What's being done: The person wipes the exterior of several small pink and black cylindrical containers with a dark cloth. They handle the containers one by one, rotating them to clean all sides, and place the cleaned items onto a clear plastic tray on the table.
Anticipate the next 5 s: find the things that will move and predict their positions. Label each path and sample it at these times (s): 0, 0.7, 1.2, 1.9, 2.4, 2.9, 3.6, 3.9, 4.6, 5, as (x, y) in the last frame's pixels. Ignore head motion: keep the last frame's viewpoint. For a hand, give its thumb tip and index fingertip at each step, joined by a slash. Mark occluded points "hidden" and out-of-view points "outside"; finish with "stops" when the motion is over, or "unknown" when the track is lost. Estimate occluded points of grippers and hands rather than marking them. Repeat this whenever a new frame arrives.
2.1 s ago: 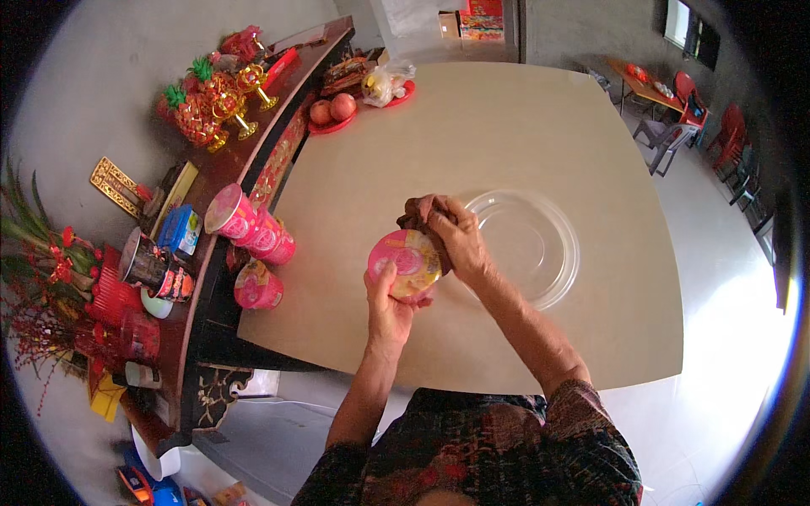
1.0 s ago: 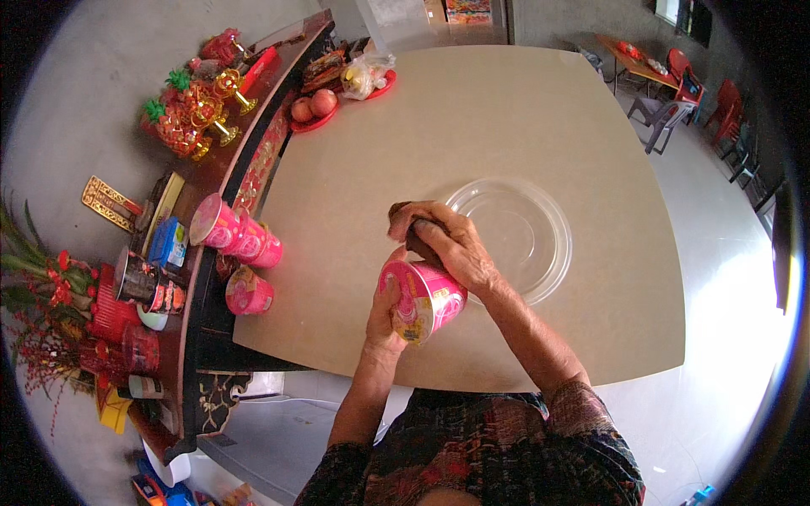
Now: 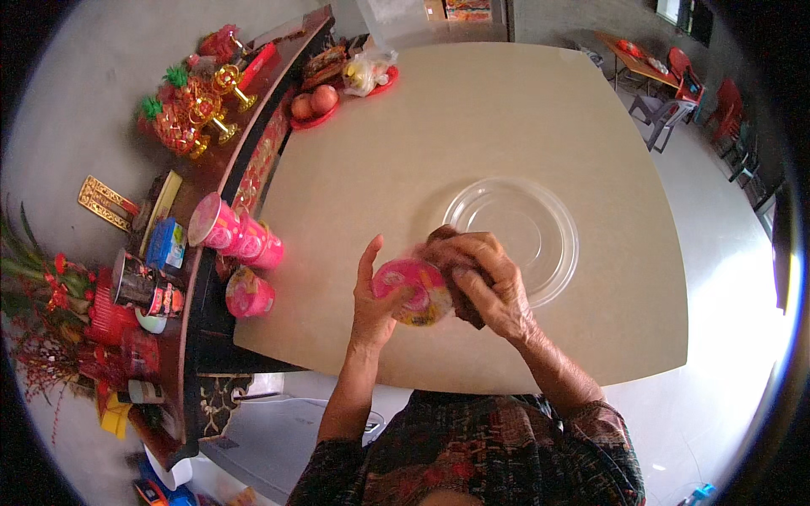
pink instant noodle cup: (413, 291) (437, 334) (402, 300) (403, 292) (369, 260) (386, 272) (381, 275) (382, 271) (530, 202) (531, 183)
dark brown cloth: (461, 278) (419, 313) (443, 292) (435, 257) (407, 268) (439, 258) (432, 269) (432, 299) (491, 345) (497, 336)
left hand: (406, 281)/(381, 239) (449, 341)/(381, 252) (386, 284)/(392, 267) (393, 268)/(404, 247) (336, 262)/(375, 232) (343, 272)/(394, 255) (343, 273)/(379, 249) (336, 271)/(372, 238) (508, 183)/(507, 193) (508, 166)/(507, 183)
right hand: (459, 272)/(445, 247) (419, 311)/(407, 310) (443, 281)/(437, 260) (419, 276)/(406, 240) (393, 300)/(402, 249) (449, 246)/(435, 230) (440, 256)/(426, 237) (429, 289)/(407, 274) (499, 346)/(481, 329) (501, 325)/(482, 315)

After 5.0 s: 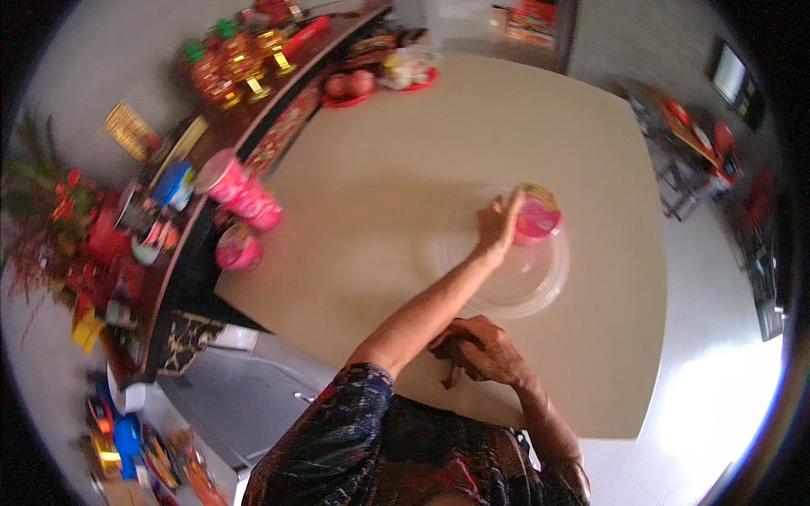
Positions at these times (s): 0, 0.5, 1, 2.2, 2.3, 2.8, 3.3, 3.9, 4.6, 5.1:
pink instant noodle cup: (238, 249) (238, 249) (274, 250) (413, 278) (412, 279) (408, 277) (403, 286) (374, 260) (378, 269) (380, 310)
dark brown cloth: (456, 352) (461, 343) (463, 342) (348, 297) (356, 277) (391, 284) (401, 253) (399, 290) (421, 268) (406, 286)
left hand: (517, 193)/(514, 208) (274, 238)/(226, 257) (300, 250)/(274, 234) (424, 317)/(398, 277) (424, 317)/(400, 274) (421, 300)/(403, 267) (426, 311)/(396, 267) (397, 286)/(391, 248) (372, 299)/(375, 250) (374, 321)/(389, 274)
right hand: (463, 343)/(448, 328) (474, 332)/(462, 317) (482, 337)/(468, 317) (356, 312)/(347, 297) (359, 285)/(356, 268) (396, 319)/(385, 296) (394, 242)/(391, 243) (397, 303)/(402, 269) (428, 264)/(432, 236) (412, 289)/(398, 264)

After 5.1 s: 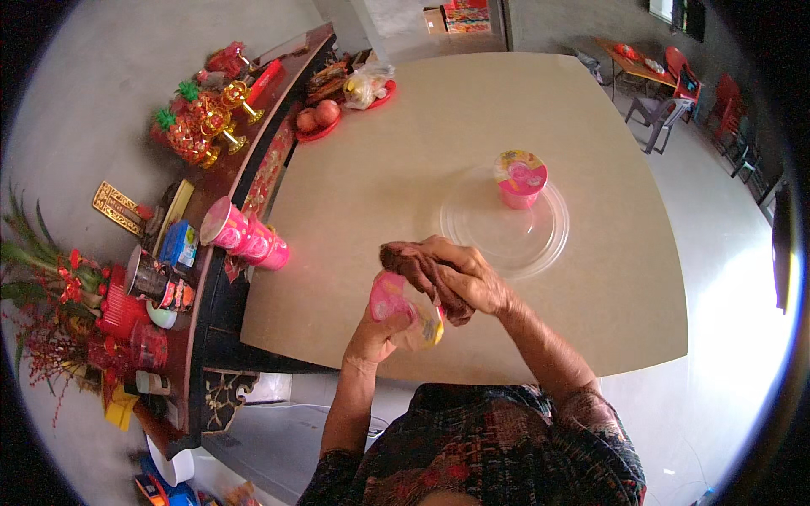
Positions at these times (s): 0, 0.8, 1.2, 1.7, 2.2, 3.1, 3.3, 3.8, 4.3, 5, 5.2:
pink instant noodle cup: (406, 309) (381, 270) (399, 262) (392, 273) (373, 257) (376, 270) (384, 270) (388, 267) (388, 264) (392, 260) (379, 260)
dark brown cloth: (425, 275) (418, 263) (435, 250) (415, 232) (405, 272) (421, 287) (435, 270) (420, 266) (425, 267) (438, 263) (431, 290)
left hand: (404, 319)/(404, 276) (358, 263)/(383, 249) (385, 266)/(393, 250) (373, 251)/(378, 237) (349, 255)/(396, 233) (341, 273)/(368, 250) (354, 269)/(379, 251) (369, 261)/(396, 247) (368, 264)/(401, 245) (380, 268)/(397, 255) (357, 263)/(378, 246)
right hand: (431, 274)/(412, 257) (424, 262)/(418, 252) (410, 278)/(440, 232) (422, 224)/(406, 242) (399, 297)/(415, 255) (417, 280)/(410, 293) (430, 267)/(431, 251) (424, 270)/(425, 249) (431, 261)/(433, 236) (437, 251)/(427, 254) (428, 280)/(416, 282)

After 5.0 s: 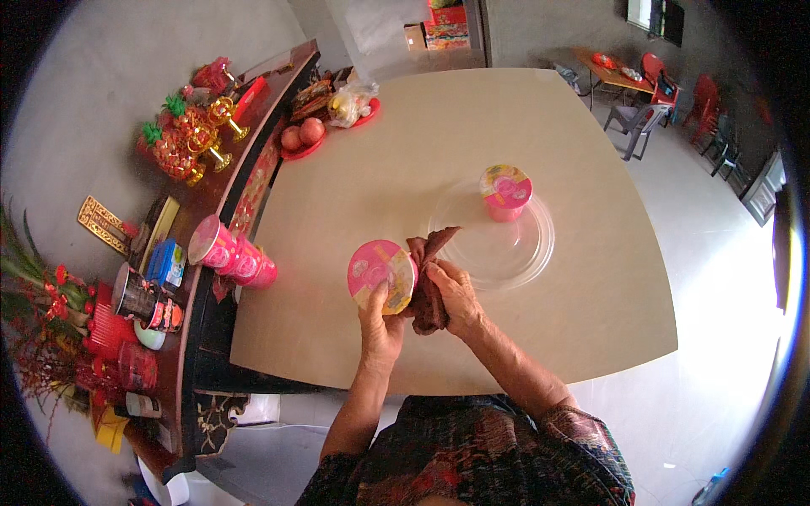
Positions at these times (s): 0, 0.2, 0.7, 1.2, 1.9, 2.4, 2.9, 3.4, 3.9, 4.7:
pink instant noodle cup: (382, 277) (369, 277) (376, 272) (377, 279) (384, 291) (395, 315) (394, 307) (387, 306) (399, 300) (407, 299)
dark brown cloth: (428, 278) (422, 305) (417, 278) (417, 321) (440, 279) (440, 288) (427, 276) (375, 309) (392, 321) (397, 327)
left hand: (371, 285)/(387, 272) (348, 281)/(367, 264) (365, 277)/(390, 266) (350, 286)/(380, 272) (355, 292)/(374, 276) (380, 300)/(389, 291) (365, 306)/(349, 283) (424, 333)/(387, 286) (426, 328)/(379, 286) (427, 323)/(388, 287)
right hand: (427, 266)/(416, 269) (419, 295)/(407, 298) (409, 285)/(416, 265) (418, 322)/(415, 308) (442, 275)/(436, 279) (438, 292)/(433, 284) (438, 282)/(426, 264) (389, 328)/(372, 316) (414, 324)/(393, 319) (422, 330)/(391, 323)

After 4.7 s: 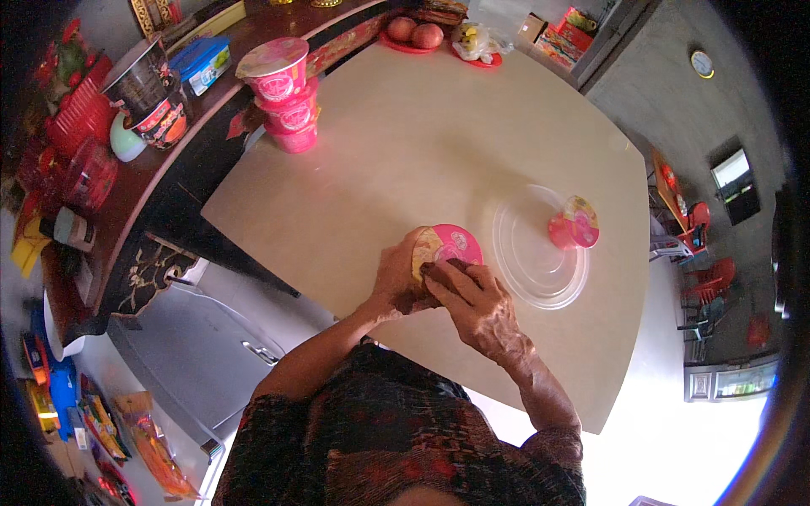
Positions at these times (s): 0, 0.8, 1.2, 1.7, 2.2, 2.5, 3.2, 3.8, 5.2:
pink instant noodle cup: (447, 257) (448, 260) (440, 269) (451, 257) (530, 297) (554, 319) (581, 331) (550, 335) (566, 301)
dark brown cloth: (433, 282) (431, 262) (426, 242) (518, 302) (543, 332) (585, 352) (604, 358) (599, 349) (582, 342)
left hand: (451, 291)/(434, 233) (445, 296)/(434, 244) (449, 297)/(436, 242) (459, 304)/(443, 225) (526, 318)/(520, 248) (552, 334)/(549, 279) (582, 316)/(586, 322) (554, 320)/(558, 313) (552, 280)/(575, 297)
right hand: (453, 298)/(433, 275) (438, 295)/(429, 274) (429, 258)/(428, 240) (529, 287)/(528, 276) (556, 310)/(564, 291) (572, 355)/(588, 348) (593, 358)/(612, 353) (599, 335)/(604, 322) (565, 349)/(581, 346)

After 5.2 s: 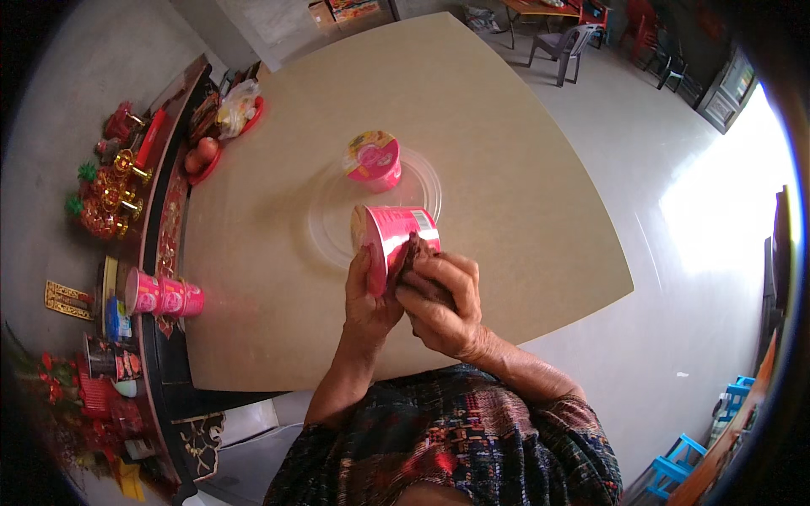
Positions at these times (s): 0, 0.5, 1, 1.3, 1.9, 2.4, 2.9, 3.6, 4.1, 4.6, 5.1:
pink instant noodle cup: (394, 244) (406, 288) (427, 320) (417, 293) (392, 253) (388, 248) (382, 239) (397, 259) (389, 247) (357, 229) (324, 210)
dark brown cloth: (420, 275) (448, 254) (431, 291) (452, 269) (437, 267) (449, 255) (419, 258) (435, 233) (436, 233) (402, 236) (365, 267)
left hand: (357, 246)/(400, 231) (400, 294)/(395, 233) (432, 345)/(396, 225) (418, 314)/(368, 220) (361, 252)/(379, 229) (361, 240)/(371, 221) (362, 244)/(357, 216) (364, 250)/(376, 223) (417, 280)/(357, 227) (330, 253)/(362, 211) (294, 244)/(361, 211)
right hand: (417, 293)/(407, 287) (435, 239)/(422, 227) (414, 284)/(400, 278) (436, 243)/(423, 244) (442, 218)/(425, 214) (449, 248)/(447, 221) (411, 280)/(409, 258) (425, 219)/(415, 204) (429, 233)/(428, 203) (410, 213)/(409, 188) (370, 285)/(363, 258)

